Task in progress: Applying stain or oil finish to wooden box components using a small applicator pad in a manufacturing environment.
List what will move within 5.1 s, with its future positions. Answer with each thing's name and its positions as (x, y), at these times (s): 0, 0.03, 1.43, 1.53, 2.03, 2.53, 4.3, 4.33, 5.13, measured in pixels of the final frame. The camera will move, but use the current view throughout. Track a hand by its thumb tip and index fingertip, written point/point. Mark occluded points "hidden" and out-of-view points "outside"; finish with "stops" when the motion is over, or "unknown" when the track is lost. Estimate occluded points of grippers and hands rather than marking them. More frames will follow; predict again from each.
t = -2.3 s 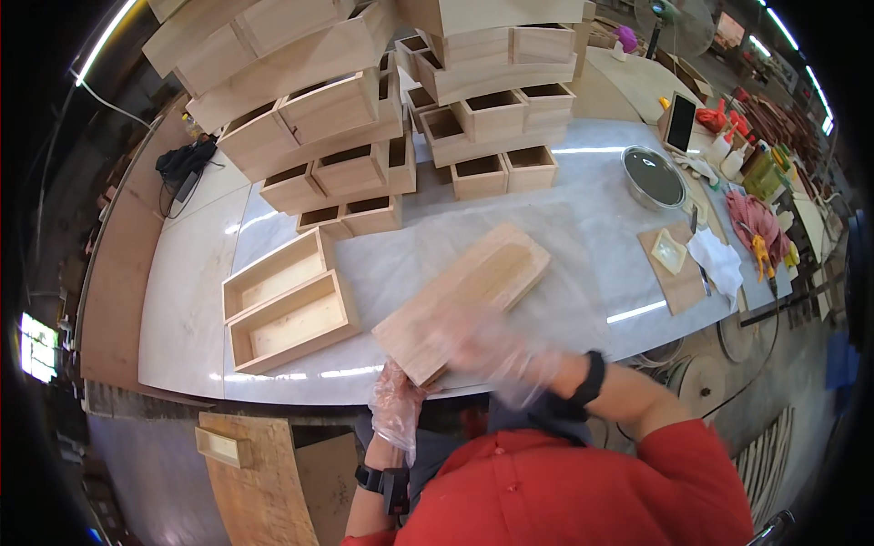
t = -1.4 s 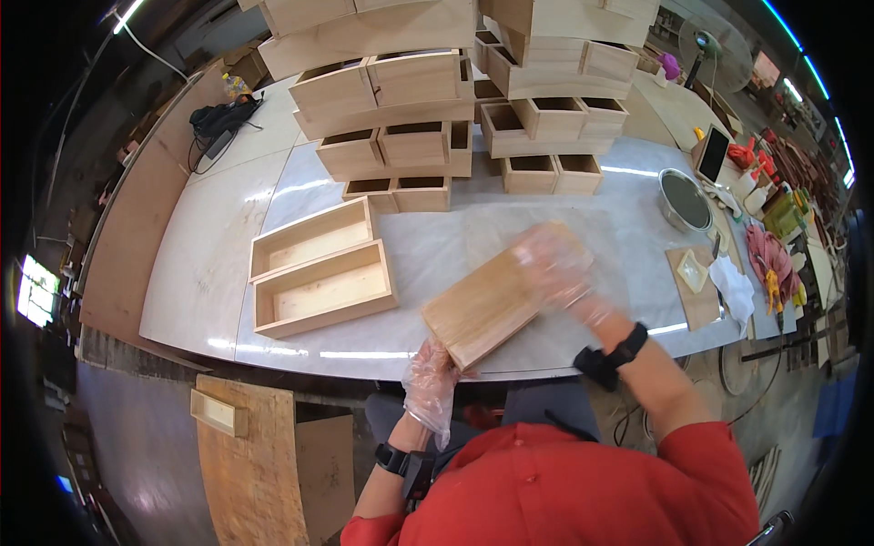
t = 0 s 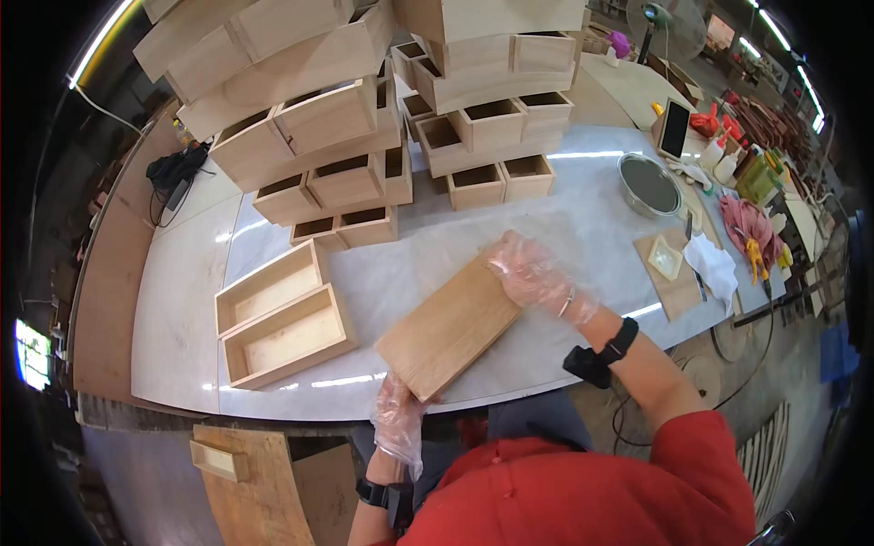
oiled rectangular wooden box: (451, 328) (451, 327) (463, 316) (470, 315) (469, 319) (469, 317) (215, 477) stops
small stained applicator pad: (492, 257) (486, 252) (399, 327) (391, 333) (444, 383) (506, 368) (395, 380) (400, 377) (415, 396)
left hand: (402, 376)/(411, 360) (401, 376)/(411, 360) (415, 375)/(421, 365) (418, 365)/(425, 353) (412, 361)/(428, 365) (410, 362)/(426, 351) (253, 489)/(247, 483) (250, 486)/(244, 480) (230, 428)/(206, 419)
right hand: (502, 254)/(503, 248) (495, 255)/(497, 251) (413, 374)/(397, 367) (407, 345)/(397, 339) (466, 391)/(438, 387) (528, 378)/(512, 371) (398, 382)/(392, 376) (404, 378)/(398, 372) (429, 403)/(413, 396)

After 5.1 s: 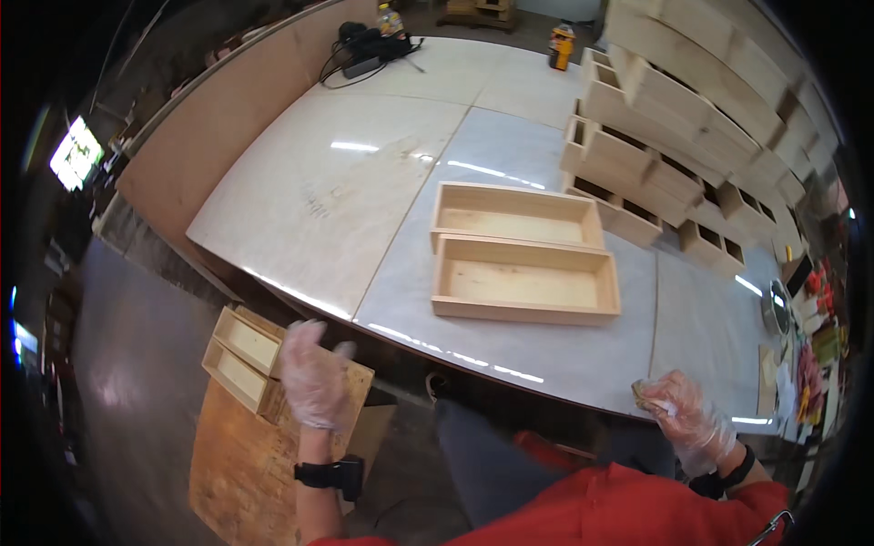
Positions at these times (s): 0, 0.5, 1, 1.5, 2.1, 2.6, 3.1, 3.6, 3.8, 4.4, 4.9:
rectangular wooden box: (526, 280) (549, 296) (720, 346) (712, 344) (700, 348) (706, 346) stops
small stained applicator pad: (642, 394) (735, 412) (751, 366) (669, 338) (715, 307) (728, 306) (744, 335) (747, 347) (743, 348) (691, 372) (678, 370)
left hand: (342, 349)/(317, 324) (492, 340)/(485, 333) (676, 399)/(687, 349) (670, 397)/(665, 332) (670, 390)/(668, 331) stops
right hand: (649, 405)/(648, 394) (735, 424)/(738, 415) (751, 376)/(754, 366) (680, 346)/(673, 334) (714, 315)/(713, 303) (731, 317)/(729, 304) (747, 348)/(744, 341) (748, 361)/(747, 353) (740, 358)/(738, 353) (694, 393)/(691, 375) (680, 386)/(677, 371)

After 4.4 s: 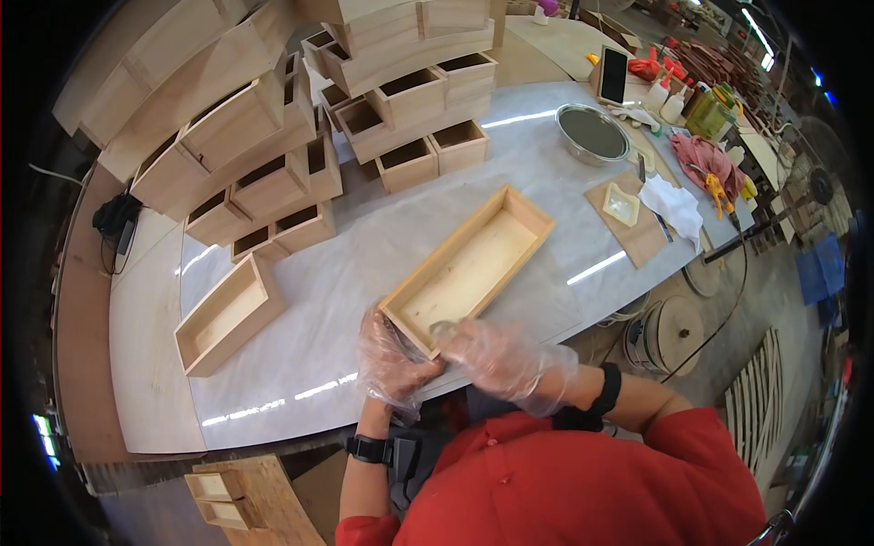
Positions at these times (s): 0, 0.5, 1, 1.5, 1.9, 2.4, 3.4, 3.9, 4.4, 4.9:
rectangular wooden box: (467, 270) (466, 270) (468, 270) (467, 274) (467, 270) (468, 268) (454, 288) stops
small stained applicator pad: (442, 330) (424, 338) (411, 324) (474, 309) (479, 295) (565, 231) (600, 148) (599, 149) (608, 153) (610, 144)
left hand: (445, 348)/(401, 302) (447, 348)/(401, 299) (457, 352)/(398, 292) (453, 345)/(404, 294) (448, 347)/(402, 299) (440, 366)/(426, 346) (393, 365)/(388, 344) (388, 368)/(380, 347) (393, 365)/(385, 345) (391, 362)/(391, 354)
right hand: (465, 348)/(447, 333) (439, 352)/(422, 341) (433, 337)/(415, 329) (494, 335)/(471, 322) (498, 317)/(479, 299) (574, 239)/(569, 217) (592, 145)/(599, 142) (600, 151)/(601, 148) (607, 168)/(609, 146) (616, 152)/(612, 147)

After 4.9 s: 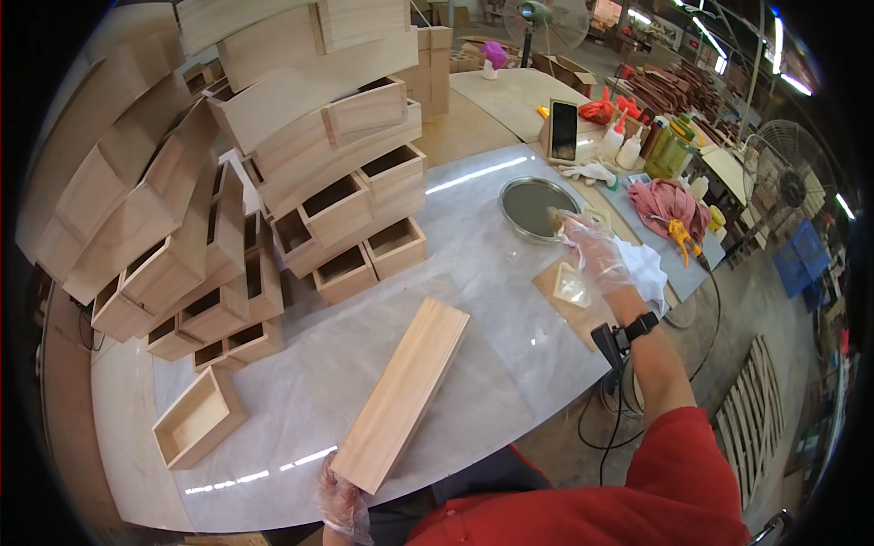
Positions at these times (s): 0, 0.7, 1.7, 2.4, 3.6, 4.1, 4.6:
small stained applicator pad: (559, 218) (437, 331) (429, 297) (451, 285) hidden (350, 452) (375, 474)
left hand: (347, 470)/(349, 458) (352, 457)/(359, 448) (352, 455)/(360, 446) (351, 456)/(362, 444) (364, 450)/(373, 442) (369, 450)/(375, 442) (369, 449)/(376, 449)
right hand: (565, 228)/(561, 221) (452, 353)/(440, 319) (441, 305)/(443, 298) (465, 293)/(453, 276) (388, 415)/(379, 406) (373, 453)/(360, 448) (397, 476)/(368, 478)

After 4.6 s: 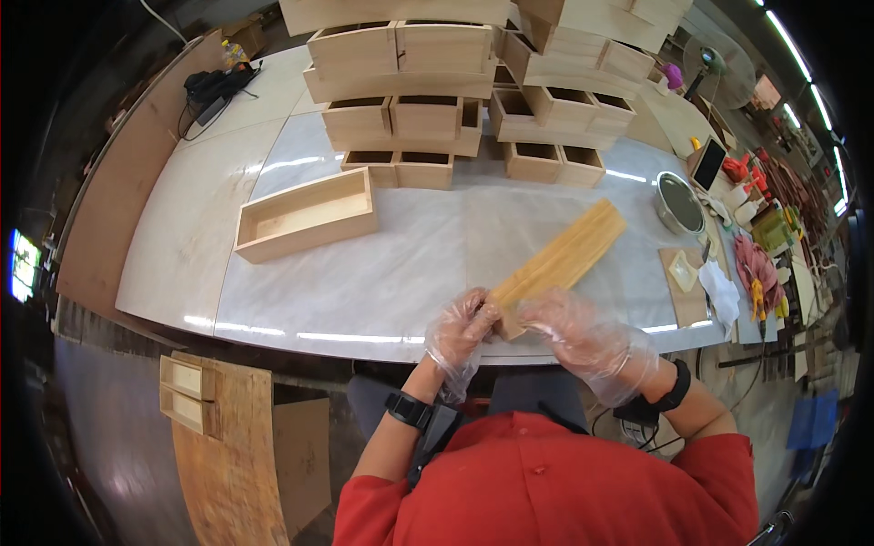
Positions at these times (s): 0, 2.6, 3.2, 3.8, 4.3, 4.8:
rectangular wooden box: (553, 268) (605, 184) (619, 219) (617, 227) (610, 222) (590, 213)
small stained applicator pad: (523, 315) hidden (620, 221) (683, 177) (688, 202) (683, 188)
left hand: (497, 306)/(498, 310) (574, 251)/(577, 236) (610, 252)/(593, 249) (593, 260)/(581, 254) (590, 259)/(588, 249) (573, 245)/(567, 239)
right hand: (538, 327)/(520, 314) (691, 208)/(674, 188) (648, 224)/(642, 205) (688, 188)/(681, 175) (692, 209)/(687, 196) (689, 202)/(681, 187)

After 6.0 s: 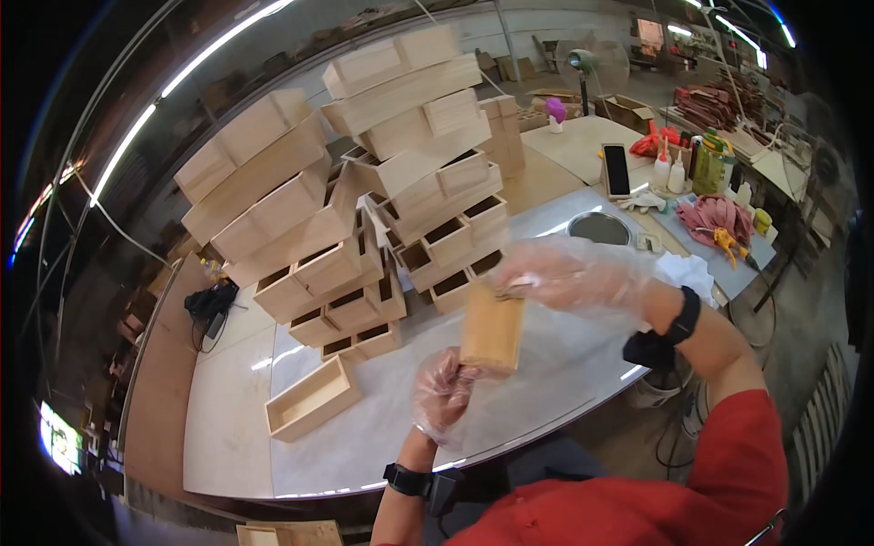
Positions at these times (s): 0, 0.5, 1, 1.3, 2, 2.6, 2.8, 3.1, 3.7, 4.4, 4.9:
rectangular wooden box: (492, 330) (501, 317) (502, 318) (494, 315) (489, 325) (472, 390) (475, 395) (473, 389) (469, 392) (463, 407) (464, 407)
small stained applicator pad: (503, 287) (477, 376) (540, 323) (532, 327) (527, 264) (506, 329) (502, 336) (494, 337) (537, 269) (603, 248) (622, 239)
left hand: (480, 367)/(473, 364) (485, 358)/(482, 351) (494, 348)/(485, 348) (491, 350)/(480, 349) (478, 358)/(476, 355) (496, 323)/(498, 322) (484, 331)/(489, 325) (451, 478)/(416, 431) (475, 462)/(441, 442) (459, 474)/(421, 454) (456, 475)/(423, 455)
right hand: (518, 286)/(506, 280) (512, 390)/(495, 390) (568, 339)/(546, 328) (553, 343)/(532, 340) (539, 270)/(536, 257) (518, 338)/(510, 331) (509, 341)/(500, 335) (499, 347)/(494, 336) (543, 273)/(537, 265) (606, 245)/(605, 244) (625, 232)/(619, 235)

